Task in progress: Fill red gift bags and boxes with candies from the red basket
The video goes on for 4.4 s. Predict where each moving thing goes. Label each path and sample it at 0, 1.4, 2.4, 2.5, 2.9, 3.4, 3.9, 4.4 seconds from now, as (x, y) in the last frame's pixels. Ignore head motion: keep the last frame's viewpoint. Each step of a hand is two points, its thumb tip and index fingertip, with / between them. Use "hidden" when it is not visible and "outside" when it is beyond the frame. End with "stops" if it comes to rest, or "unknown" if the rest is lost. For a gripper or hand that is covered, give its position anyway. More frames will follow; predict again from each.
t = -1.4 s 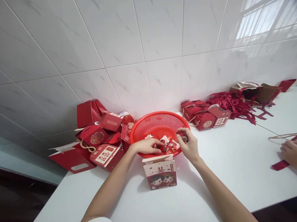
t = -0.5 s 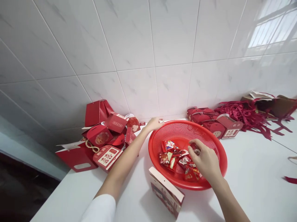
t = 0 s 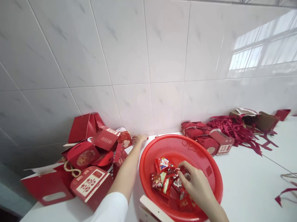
red plastic basket: (181, 177) (177, 171) (163, 173) stops
handful of red wrapped candies: (187, 176) (192, 166) (180, 172) (179, 172) (178, 171) (176, 174) (173, 174) (172, 175)
left hand: (147, 138)/(145, 137) (156, 177)/(160, 174) (153, 193)/(160, 188) (153, 193)/(159, 190) (161, 176)/(163, 177) (163, 172)/(162, 174) (162, 176)/(159, 178) (159, 186)/(155, 187)
right hand: (179, 170)/(178, 173) (184, 161)/(183, 158) (172, 172)/(172, 166) (171, 172)/(171, 167) (169, 173)/(168, 166) (170, 177)/(173, 178) (173, 175)/(171, 177) (174, 178)/(171, 180)

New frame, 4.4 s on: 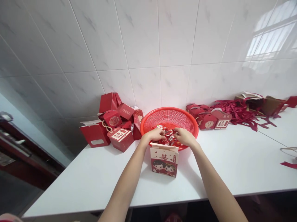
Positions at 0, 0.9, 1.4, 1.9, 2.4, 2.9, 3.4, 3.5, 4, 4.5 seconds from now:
cartoon couple gift box: (164, 160) (164, 160) (164, 160) (164, 160) (165, 160) (171, 153) stops
handful of red wrapped candies: (175, 133) (175, 128) (174, 130) (182, 126) (184, 129) (184, 129) (186, 128) (186, 128) (186, 128) (192, 131)
left hand: (165, 139)/(162, 140) (168, 127)/(166, 129) (169, 129)/(170, 129) (158, 127)/(158, 128) (163, 152)/(157, 137) (167, 147)/(163, 136) (169, 151)/(162, 133) (169, 150)/(162, 133) (167, 150)/(161, 134) (166, 150)/(161, 135)
right hand: (176, 135)/(174, 136) (171, 132)/(172, 130) (168, 133)/(170, 129) (178, 125)/(181, 123) (180, 128)/(184, 126) (181, 128)/(185, 127) (183, 127)/(186, 125) (183, 127)/(186, 124) (183, 127)/(186, 125) (190, 129)/(192, 129)

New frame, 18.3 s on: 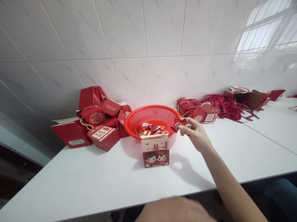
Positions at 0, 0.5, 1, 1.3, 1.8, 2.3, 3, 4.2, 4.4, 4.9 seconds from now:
handful of red wrapped candies: (180, 125) (172, 123) (168, 120) (166, 114) (164, 102) (161, 110) (160, 112) (158, 115) (158, 112) (160, 113)
left hand: outside (163, 124)/(163, 113) (166, 124)/(166, 114) (162, 118)/(159, 109) (157, 123)/(160, 122) (151, 141)/(155, 143) (153, 124)/(159, 121) (151, 116)/(153, 113) (150, 114)/(152, 114) (155, 142)/(159, 144)
right hand: (179, 126)/(181, 122) (170, 125)/(171, 118) (168, 118)/(167, 115) (164, 116)/(165, 111) (161, 101)/(162, 100) (156, 109)/(157, 108) (157, 112)/(159, 111) (154, 119)/(155, 115) (155, 115)/(157, 112) (157, 114)/(159, 111)

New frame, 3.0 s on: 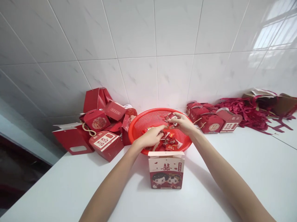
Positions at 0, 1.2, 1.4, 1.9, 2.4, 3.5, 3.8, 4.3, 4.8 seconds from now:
red plastic basket: (161, 131) (161, 131) (161, 131) (161, 131) (161, 132) (169, 126) (165, 128) stops
handful of red wrapped candies: (172, 120) (169, 123) (169, 120) (172, 120) (173, 123) (188, 129) (189, 131) (182, 129) (180, 129)
left hand: (162, 133)/(169, 130) (160, 123)/(163, 120) (160, 121)/(162, 122) (164, 155)/(168, 157) (167, 158)/(176, 150) (171, 130)/(169, 131) (172, 131)/(168, 130) (171, 131)/(170, 130) (170, 133)/(170, 128)
right hand: (167, 120)/(170, 118) (164, 128)/(165, 122) (166, 124)/(168, 120) (168, 122)/(170, 118) (169, 127)/(170, 123) (183, 129)/(185, 123) (184, 131)/(185, 126) (178, 131)/(179, 125) (176, 130)/(179, 125)

